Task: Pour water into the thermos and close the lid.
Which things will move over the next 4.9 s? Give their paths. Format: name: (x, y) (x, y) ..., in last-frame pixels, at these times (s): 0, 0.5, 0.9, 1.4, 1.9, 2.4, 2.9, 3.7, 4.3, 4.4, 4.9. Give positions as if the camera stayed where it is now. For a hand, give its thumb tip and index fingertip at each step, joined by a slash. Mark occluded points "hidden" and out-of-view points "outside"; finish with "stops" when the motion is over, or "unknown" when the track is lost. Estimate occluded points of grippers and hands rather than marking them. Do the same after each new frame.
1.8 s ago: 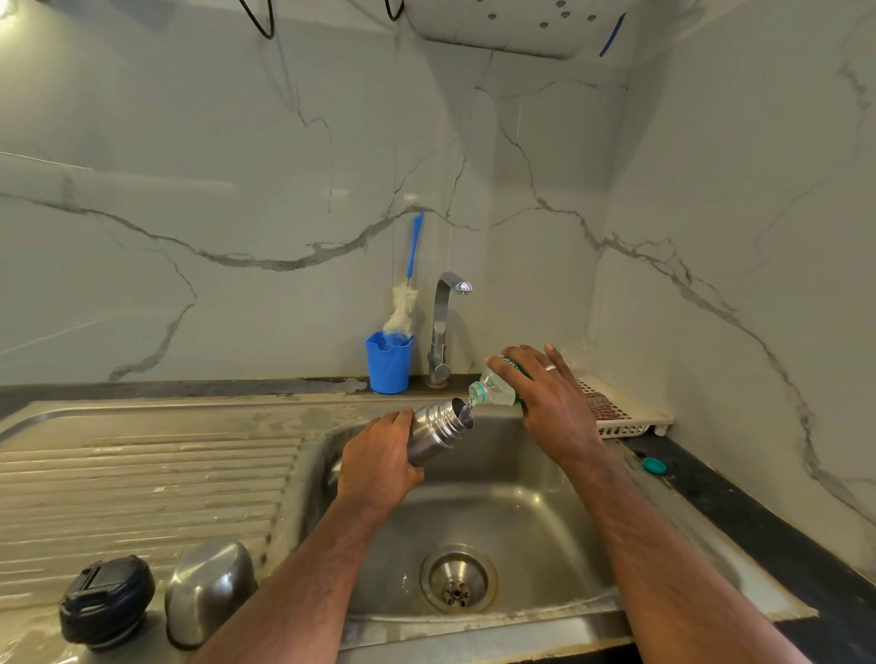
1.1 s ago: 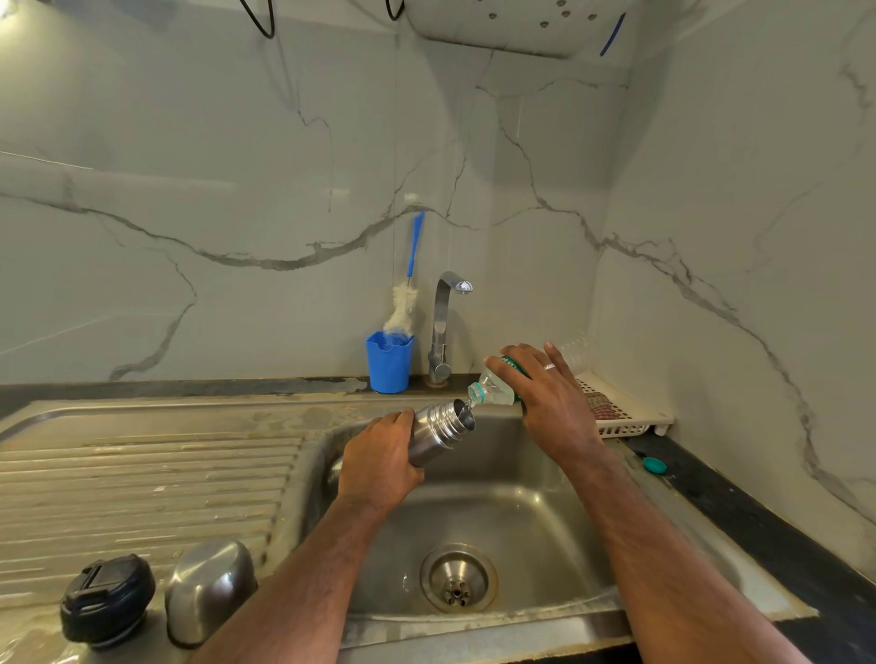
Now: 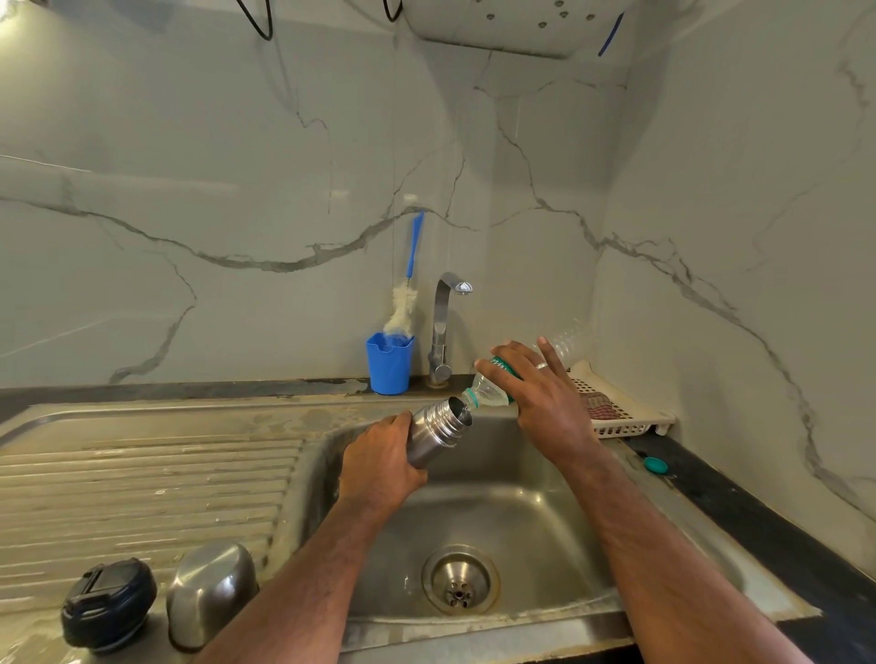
stainless steel thermos: (408, 446) (408, 448) (411, 457) (418, 466) (406, 444) (295, 373) (200, 403) stops
clear plastic water bottle with green label: (527, 366) (522, 355) (513, 349) (505, 338) (484, 390) (406, 439) (378, 460) (419, 460) (561, 432) (559, 435) (538, 451)
left hand: (429, 466)/(410, 413) (431, 468)/(412, 421) (435, 476)/(416, 434) (447, 482)/(421, 432) (432, 447)/(401, 410) (326, 358)/(282, 347) (230, 393)/(182, 377) (362, 404)/(352, 355) (574, 490)/(549, 455) (572, 492)/(542, 455) (539, 500)/(512, 456)
right hand: (527, 412)/(483, 362) (518, 403)/(473, 359) (512, 392)/(463, 357) (499, 396)/(458, 359) (470, 406)/(474, 345) (377, 437)/(406, 387) (345, 469)/(360, 408) (423, 464)/(451, 410) (571, 430)/(595, 407) (578, 424)/(607, 402) (654, 457)/(650, 448)

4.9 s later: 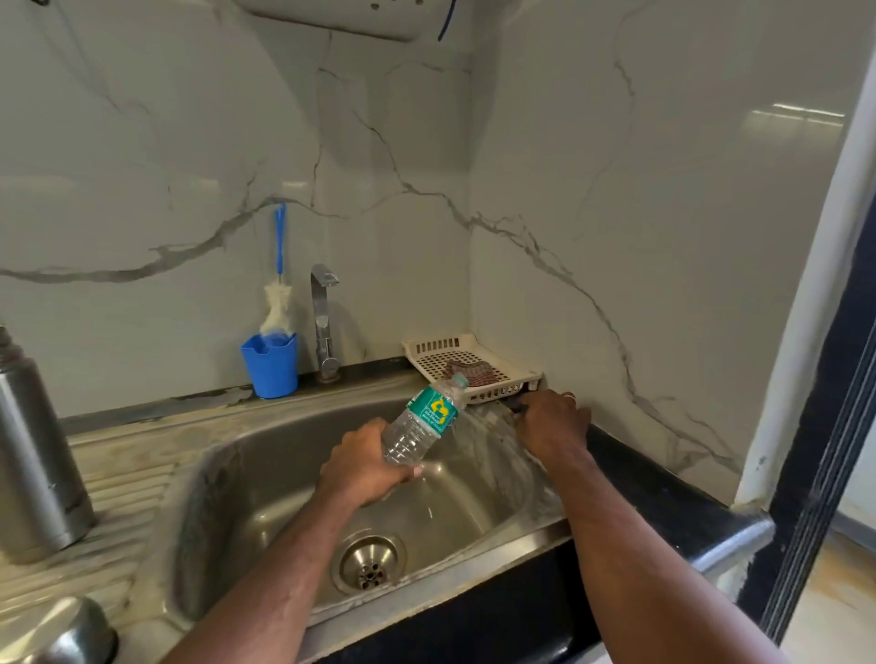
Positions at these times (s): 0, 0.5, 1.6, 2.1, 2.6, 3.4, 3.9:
clear plastic water bottle with green label: (420, 426) (382, 423) (373, 422) (392, 436) (368, 389) (385, 335) (373, 329)
small teal bottle cap: hidden hidden (432, 396) (437, 361) (395, 332) (385, 282) (373, 280)
left hand: (423, 470)/(398, 435) (382, 469)/(363, 430) (366, 464)/(353, 409) (384, 452)/(391, 450) (382, 431)/(354, 401) (341, 409)/(325, 387) (328, 402)/(317, 381)
right hand: (522, 411)/(520, 403) (449, 368)/(449, 370) (425, 384)/(429, 397) (443, 360)/(425, 358) (413, 369)/(418, 365) (376, 352)/(398, 334) (363, 351)/(387, 331)

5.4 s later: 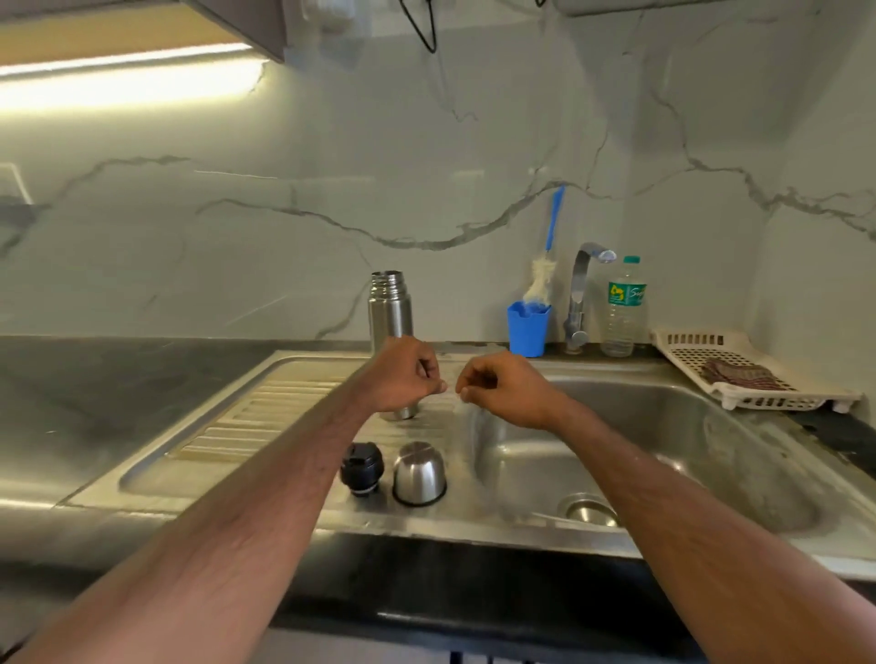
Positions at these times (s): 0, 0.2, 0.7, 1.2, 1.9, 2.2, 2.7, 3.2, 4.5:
black thermos stopper lid: (361, 467) (361, 467) (361, 467) (361, 468) (413, 258) (394, 254) (390, 269) stops
left hand: (444, 390)/(434, 387) (397, 401)/(388, 402) (372, 410)/(367, 411) (347, 405)/(357, 410) (393, 312)/(359, 284) (400, 296)/(383, 288) (400, 294)/(381, 287) (397, 294)/(383, 283) (396, 289)/(384, 277)
right hand: (463, 394)/(459, 394) (406, 448)/(408, 421) (411, 488)/(393, 444) (359, 476)/(359, 434) (404, 259)/(412, 243) (387, 253)/(387, 235) (384, 271)/(381, 253) (365, 279)/(396, 264) (384, 287)/(380, 260)

